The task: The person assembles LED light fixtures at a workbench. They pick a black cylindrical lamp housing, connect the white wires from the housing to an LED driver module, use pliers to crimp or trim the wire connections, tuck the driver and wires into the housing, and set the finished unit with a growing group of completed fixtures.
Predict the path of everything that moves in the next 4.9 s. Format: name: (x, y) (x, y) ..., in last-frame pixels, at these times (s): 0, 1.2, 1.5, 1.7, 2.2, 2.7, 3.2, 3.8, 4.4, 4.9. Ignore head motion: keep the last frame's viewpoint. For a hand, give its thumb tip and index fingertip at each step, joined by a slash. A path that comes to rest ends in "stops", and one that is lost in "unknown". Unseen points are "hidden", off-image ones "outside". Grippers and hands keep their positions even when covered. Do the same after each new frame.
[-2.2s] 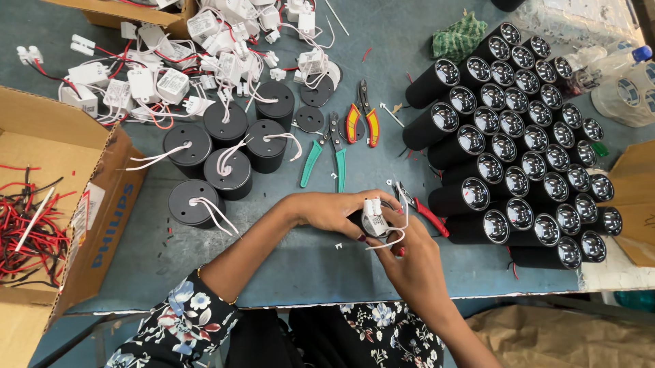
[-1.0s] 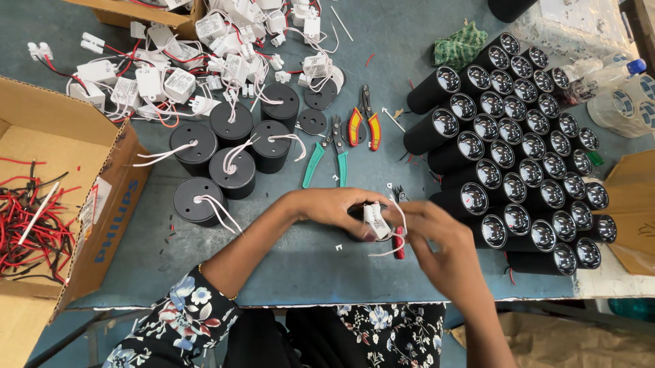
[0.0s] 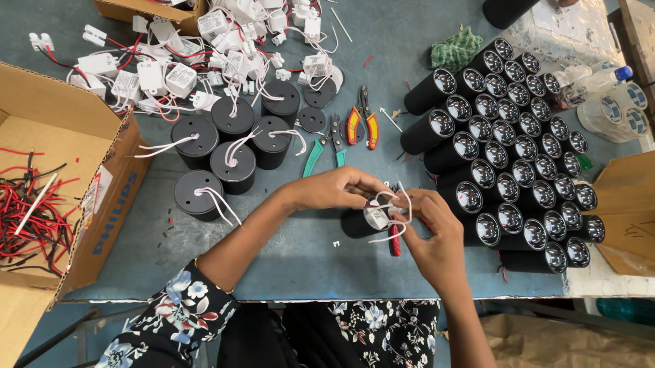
white LED driver with wires: (377, 217) (378, 221) (373, 225) (372, 226) (369, 226) (367, 226) (365, 225) (367, 227) stops
left hand: (370, 209)/(395, 198) (368, 219)/(386, 196) (362, 218)/(372, 209) (362, 216)/(369, 208) (363, 214)/(365, 207) (366, 212)/(369, 201) (362, 208)/(360, 206) (364, 213)/(361, 211) (370, 211)/(371, 211) (374, 213)/(378, 212)
right hand: (394, 216)/(396, 204) (398, 223)/(394, 208) (401, 238)/(387, 208) (390, 239)/(384, 204) (386, 234)/(391, 211) (385, 230)/(393, 215) (383, 230)/(391, 225) (391, 232)/(394, 224) (394, 238)/(397, 230) (394, 237)/(393, 229)

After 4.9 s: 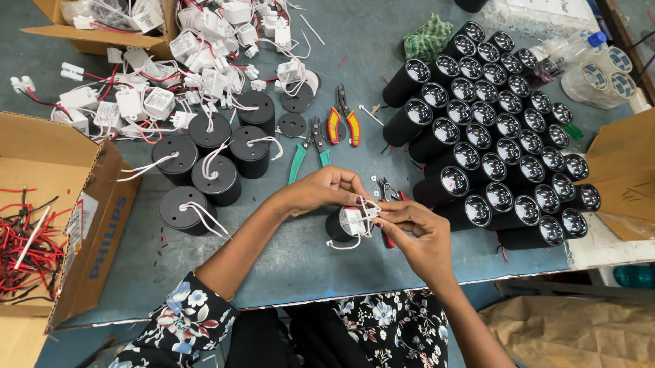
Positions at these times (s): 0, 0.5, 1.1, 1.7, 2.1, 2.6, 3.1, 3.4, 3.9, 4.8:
black cylindrical lamp housing: (343, 224) (343, 221) (341, 222) (341, 220) (341, 222) (349, 229) (357, 238) (354, 236) (372, 235) (380, 245)
white LED driver with wires: (355, 220) (356, 217) (352, 221) (350, 220) (348, 221) (353, 229) (356, 232) (348, 228) (364, 227) (375, 239)
left hand: (360, 202)/(365, 201) (358, 198)/(363, 198) (354, 204)/(355, 202) (353, 207)/(348, 203) (355, 209)/(352, 205) (355, 216)/(360, 209) (355, 221)/(361, 218) (350, 217)/(354, 215) (365, 219)/(366, 216) (377, 229)/(378, 225)
right hand: (382, 223)/(380, 216) (377, 222)/(378, 215) (369, 228)/(376, 224) (363, 224)/(371, 212) (362, 223)/(372, 213) (371, 244)/(375, 223) (361, 324)/(355, 317) (386, 298)/(387, 282) (467, 238)/(471, 228) (429, 251)/(434, 239)

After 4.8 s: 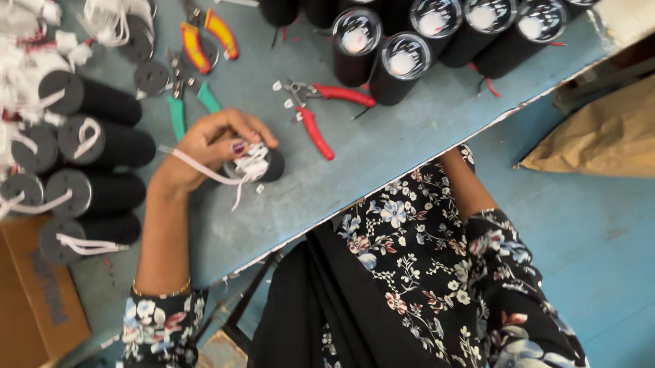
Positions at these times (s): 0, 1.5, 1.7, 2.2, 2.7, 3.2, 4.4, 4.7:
black cylindrical lamp housing: (263, 165) (257, 189) (259, 189) (258, 190) (257, 199) (259, 201) (259, 216) (258, 215)
white LED driver with wires: (252, 162) (255, 180) (256, 179) (256, 180) (253, 190) (252, 191) (252, 207) (252, 206)
left hand: (241, 150)/(251, 142) (256, 161)/(263, 161) (257, 161)/(265, 161) (255, 163)/(263, 162) (257, 170)/(267, 169) (255, 173)/(264, 172) (255, 188)/(269, 180) (254, 188)/(269, 180)
right hand: (408, 118)/(410, 100) (329, 183)/(325, 160) (331, 181)/(326, 156) (329, 183)/(324, 160) (325, 189)/(319, 163) (325, 189)/(319, 166) (324, 185)/(318, 159) (320, 181)/(318, 151)

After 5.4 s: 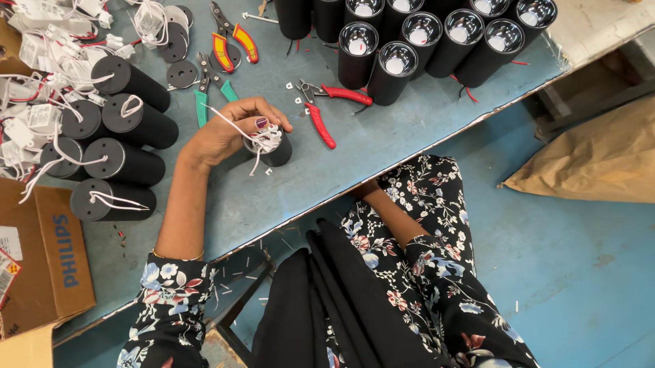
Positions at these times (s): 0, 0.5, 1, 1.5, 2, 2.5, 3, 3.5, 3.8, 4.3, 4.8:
black cylindrical lamp housing: (271, 146) (272, 145) (272, 147) (273, 147) (274, 146) (275, 148) (273, 150) (271, 146) (269, 135) (259, 117) (253, 117)
white LED driver with wires: (265, 139) (265, 138) (265, 139) (266, 140) (267, 139) (268, 141) (267, 141) (267, 138) (264, 128) (256, 113) (250, 113)
left hand: (267, 119)/(279, 121) (267, 119)/(279, 121) (269, 120)/(278, 122) (270, 120)/(279, 121) (270, 118)/(281, 120) (270, 121)/(281, 123) (266, 124)/(277, 125) (264, 121)/(276, 123) (261, 111)/(272, 115) (252, 96)/(264, 103) (252, 98)/(259, 103)
right hand: (326, 172)/(321, 152) (327, 171)/(323, 150) (332, 154)/(334, 127) (330, 159)/(329, 132) (332, 154)/(332, 128) (331, 156)/(332, 131) (331, 159)/(331, 136) (331, 155)/(332, 133) (327, 149)/(327, 127) (318, 137)/(317, 117) (316, 140)/(314, 121)

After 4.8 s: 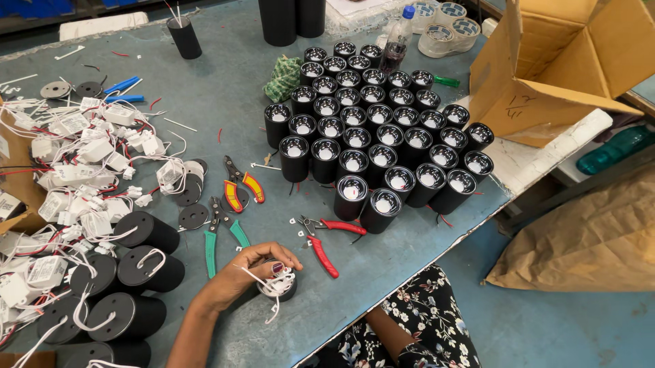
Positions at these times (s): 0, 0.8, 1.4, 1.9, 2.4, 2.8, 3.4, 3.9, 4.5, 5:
black cylindrical lamp housing: (280, 285) (268, 286) (254, 284) (260, 279) (257, 277) (259, 277) (246, 271) stops
white LED driver with wires: (277, 281) (267, 284) (253, 282) (258, 277) (263, 269) (263, 268) (255, 264) stops
left hand: (280, 268)/(285, 269) (263, 271)/(270, 268) (249, 275)/(260, 256) (256, 273)/(278, 255) (260, 258)/(278, 240) (260, 258)/(276, 231) (242, 258)/(263, 223) (246, 249)/(263, 221) (251, 255)/(262, 221) (246, 264)/(257, 228)
right hand: (325, 280)/(322, 260) (329, 327)/(316, 310) (254, 287)/(255, 267) (271, 282)/(270, 264) (274, 266)/(274, 259) (272, 268)/(271, 258) (272, 271)/(267, 261) (273, 261)/(265, 246) (275, 262)/(262, 247) (268, 264)/(256, 246)

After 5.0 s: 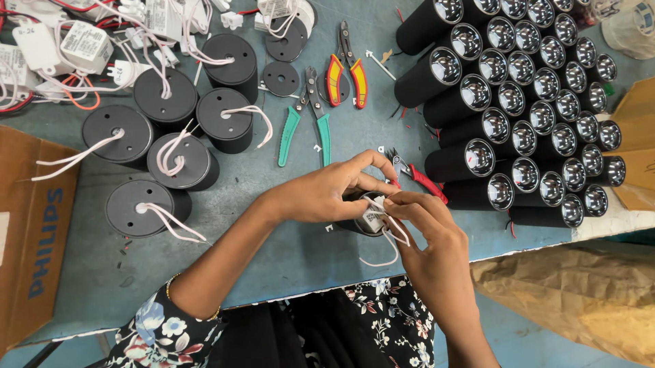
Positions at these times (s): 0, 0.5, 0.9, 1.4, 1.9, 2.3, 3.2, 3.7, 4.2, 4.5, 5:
left hand: (362, 211)/(389, 179) (365, 205)/(387, 174) (364, 201)/(384, 170) (374, 196)/(389, 170) (380, 201)/(390, 178) (381, 199)/(389, 177) (371, 205)/(388, 179) (365, 208)/(388, 181) (371, 208)/(383, 178) (370, 207)/(381, 180) (362, 199)/(383, 182)
right hand: (389, 227)/(389, 204) (391, 216)/(394, 199) (388, 215)/(390, 199) (399, 209)/(394, 198) (399, 211)/(389, 194) (402, 211)/(396, 195) (398, 220)/(387, 201) (384, 213)/(383, 197) (382, 208)/(382, 193) (380, 213)/(379, 198) (383, 213)/(380, 199)

